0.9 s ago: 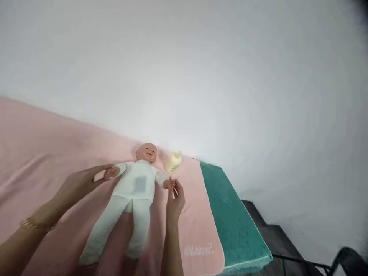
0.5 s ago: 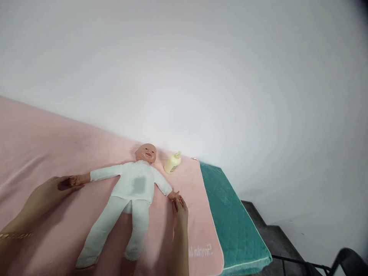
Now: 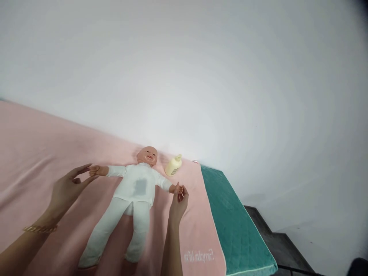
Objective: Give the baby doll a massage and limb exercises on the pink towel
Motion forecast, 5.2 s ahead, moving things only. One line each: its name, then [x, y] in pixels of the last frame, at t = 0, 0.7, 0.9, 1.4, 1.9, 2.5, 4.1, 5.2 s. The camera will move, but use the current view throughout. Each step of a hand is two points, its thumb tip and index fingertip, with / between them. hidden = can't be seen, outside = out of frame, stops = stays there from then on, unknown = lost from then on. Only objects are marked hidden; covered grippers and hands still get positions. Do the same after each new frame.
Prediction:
left hand: [93, 174]/[89, 169] [132, 194]/[137, 184] [129, 192]/[134, 184] [87, 178]/[90, 174] [86, 175]/[83, 172] [133, 188]/[139, 179] [84, 175]/[80, 173] [120, 185]/[120, 178]
right hand: [178, 187]/[181, 187] [145, 198]/[141, 188] [149, 197]/[147, 187] [179, 198]/[181, 196] unknown

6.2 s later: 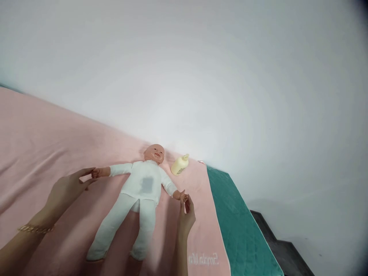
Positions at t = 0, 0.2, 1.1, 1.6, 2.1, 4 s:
right hand: [184, 200]/[187, 195] [178, 194]/[182, 189] [158, 190]/[156, 183] unknown

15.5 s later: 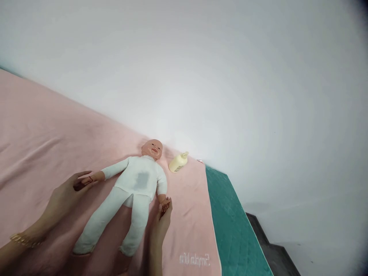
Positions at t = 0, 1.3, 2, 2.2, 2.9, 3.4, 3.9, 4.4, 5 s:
left hand: [97, 181]/[93, 175] [94, 148]/[99, 150] [96, 149]/[97, 149] [97, 152]/[99, 149] [98, 151]/[99, 150] [100, 156]/[98, 151] [99, 151]/[98, 151] [102, 158]/[99, 152] [99, 153]/[99, 152]
right hand: [163, 202]/[159, 198] [183, 189]/[184, 186] [183, 187]/[182, 185] [183, 186]/[183, 185] [183, 186]/[181, 186] stops

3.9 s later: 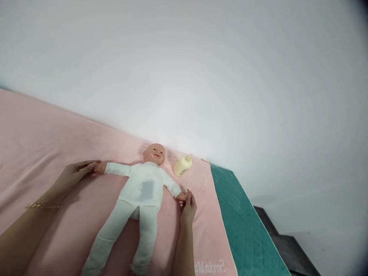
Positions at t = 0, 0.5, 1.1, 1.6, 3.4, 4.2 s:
left hand: [99, 163]/[99, 162] [103, 170]/[100, 163] [100, 165]/[100, 163] [102, 170]/[100, 164] [100, 166]/[100, 164] [87, 165]/[82, 159]

